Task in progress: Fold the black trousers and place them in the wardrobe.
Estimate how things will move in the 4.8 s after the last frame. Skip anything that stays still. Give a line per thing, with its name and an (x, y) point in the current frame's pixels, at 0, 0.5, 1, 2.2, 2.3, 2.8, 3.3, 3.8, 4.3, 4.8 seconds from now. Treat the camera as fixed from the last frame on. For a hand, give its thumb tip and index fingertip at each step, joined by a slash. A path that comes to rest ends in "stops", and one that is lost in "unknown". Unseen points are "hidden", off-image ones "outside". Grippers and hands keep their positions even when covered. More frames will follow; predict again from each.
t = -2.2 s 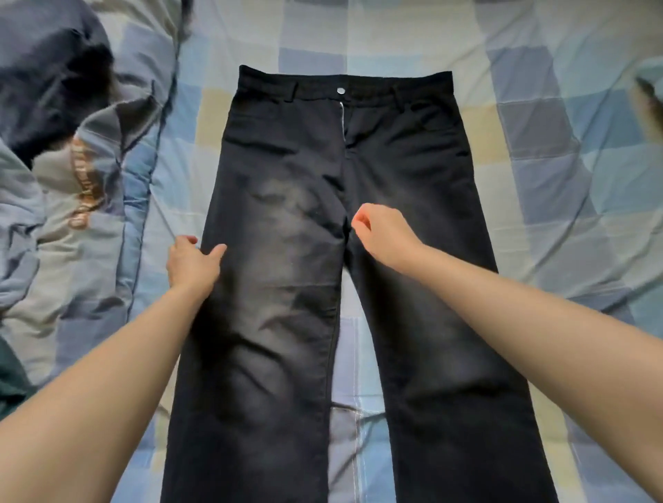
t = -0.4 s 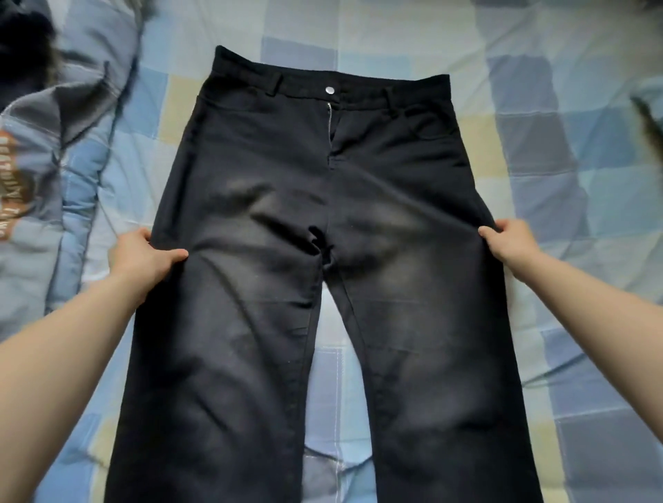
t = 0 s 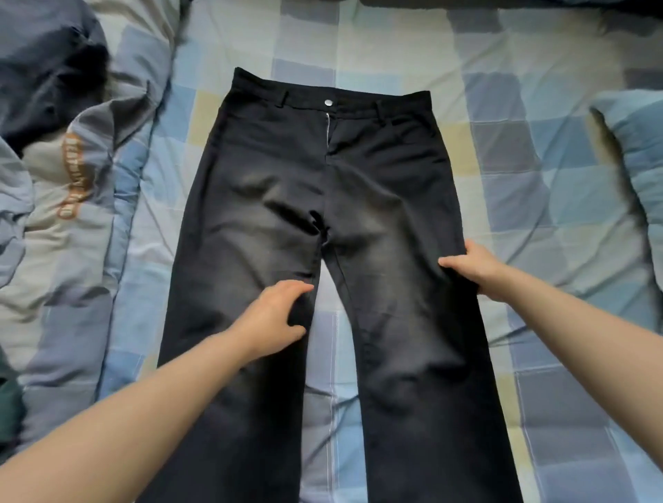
black trousers: (323, 249) (276, 295) (244, 313) (249, 257) (251, 254) (272, 232) (266, 219) (274, 226) (253, 222) (254, 239)
left hand: (301, 330)/(311, 286) (303, 337)/(300, 323) (192, 373)/(184, 378) (193, 232)/(184, 238) (199, 216)/(188, 231) (203, 207)/(201, 209) (197, 202)/(189, 188) (194, 204)/(186, 186) (191, 202)/(189, 193) (187, 187)/(182, 193)
right hand: (441, 263)/(440, 253) (261, 232)/(260, 217) (243, 246)/(206, 229) (261, 131)/(226, 122) (256, 122)/(220, 106) (251, 89)/(242, 82) (232, 84)/(230, 66) (315, 103)/(319, 110) (347, 115)/(329, 130) (331, 192)/(336, 203)

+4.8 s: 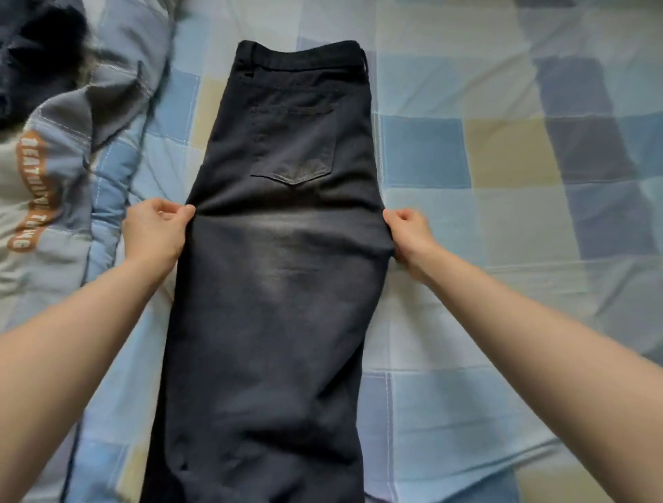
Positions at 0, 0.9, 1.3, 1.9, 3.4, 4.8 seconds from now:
black trousers: (280, 275) (275, 324) (274, 353) (275, 445) outside outside
left hand: (190, 203)/(183, 210) (201, 372)/(166, 363) (183, 409)/(163, 419) outside outside outside
right hand: (378, 210)/(386, 225) (389, 335)/(377, 360) (338, 305)/(342, 295) outside outside outside

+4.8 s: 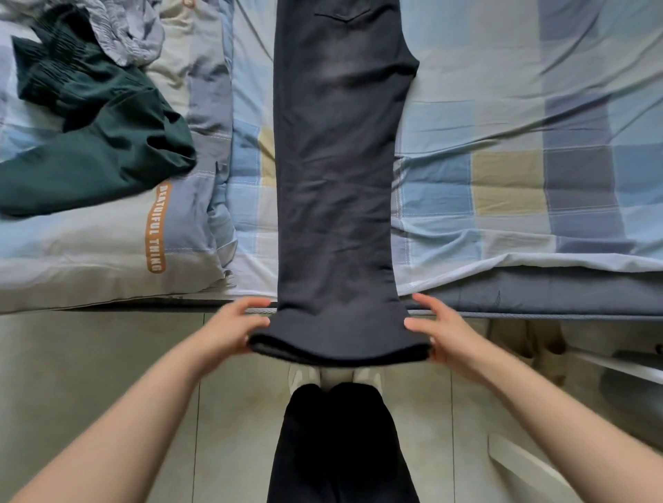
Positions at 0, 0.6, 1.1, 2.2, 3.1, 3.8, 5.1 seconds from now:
black trousers: (337, 156) (337, 115) (337, 131) (346, 177) (347, 183) (368, 101) (349, 126)
left hand: (266, 324)/(272, 309) (293, 238)/(290, 237) (287, 250)/(277, 261) (276, 255)/(274, 226) (289, 302)/(316, 281) (301, 28)/(314, 86) (318, 187)/(276, 176)
right hand: (403, 324)/(403, 299) (381, 230)/(382, 232) (388, 235)/(394, 247) (405, 238)/(409, 232) (399, 289)/(409, 293) (496, 42)/(459, 81) (412, 187)/(420, 192)

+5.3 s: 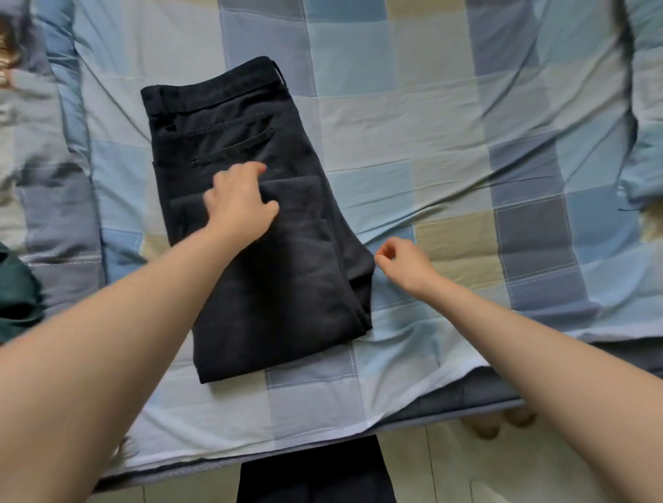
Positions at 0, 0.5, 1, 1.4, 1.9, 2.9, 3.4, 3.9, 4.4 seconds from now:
black trousers: (264, 228) (265, 226) (240, 238) (248, 229) (251, 224) (251, 223) (288, 325) (274, 280) (271, 285)
left hand: (273, 199)/(256, 160) (299, 228)/(299, 223) (259, 393)/(264, 371) (273, 216)/(284, 182) (185, 224)/(177, 217) (191, 257)/(237, 252) (225, 340)/(246, 310) (234, 360)/(230, 347) (245, 313)/(206, 286)
right hand: (378, 255)/(379, 261) (352, 251)/(360, 247) (298, 254)/(319, 259) (326, 212)/(299, 270) (331, 232)/(290, 232) (321, 221)/(285, 228) (349, 281)/(328, 284) (350, 287)/(352, 303) (318, 290)/(334, 245)

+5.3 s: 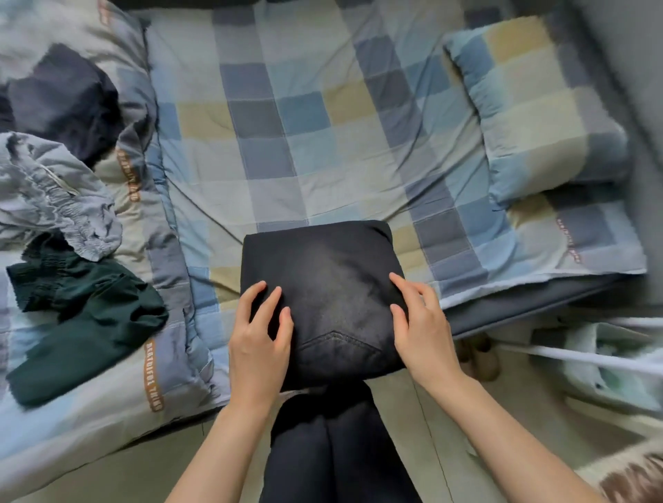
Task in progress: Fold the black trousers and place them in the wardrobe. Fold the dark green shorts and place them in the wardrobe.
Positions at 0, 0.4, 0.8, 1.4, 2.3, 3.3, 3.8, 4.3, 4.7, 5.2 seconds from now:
black trousers: (323, 303) (389, 332) outside outside outside outside outside outside outside hidden
left hand: (283, 312)/(277, 291) (369, 362)/(377, 327) outside unknown
right hand: (394, 306)/(392, 275) (538, 445)/(556, 397) outside unknown

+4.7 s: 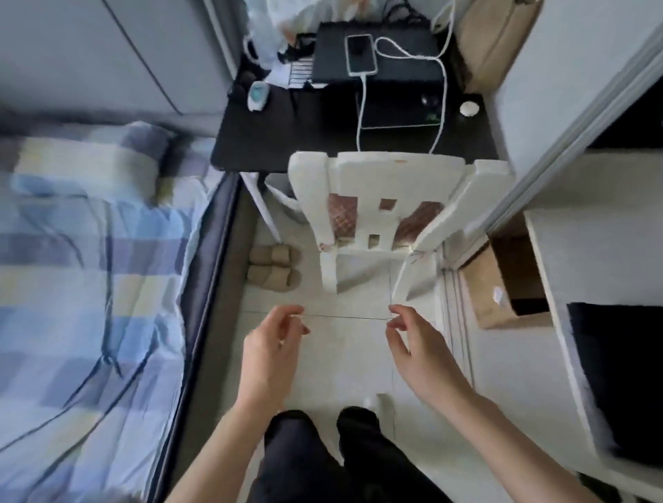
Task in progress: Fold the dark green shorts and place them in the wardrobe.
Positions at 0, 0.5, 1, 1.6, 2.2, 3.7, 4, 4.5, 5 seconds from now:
left hand: (292, 320)/(305, 313) outside outside outside outside outside outside outside outside
right hand: (388, 328)/(386, 305) (115, 437)/(114, 417) outside outside outside outside outside outside outside

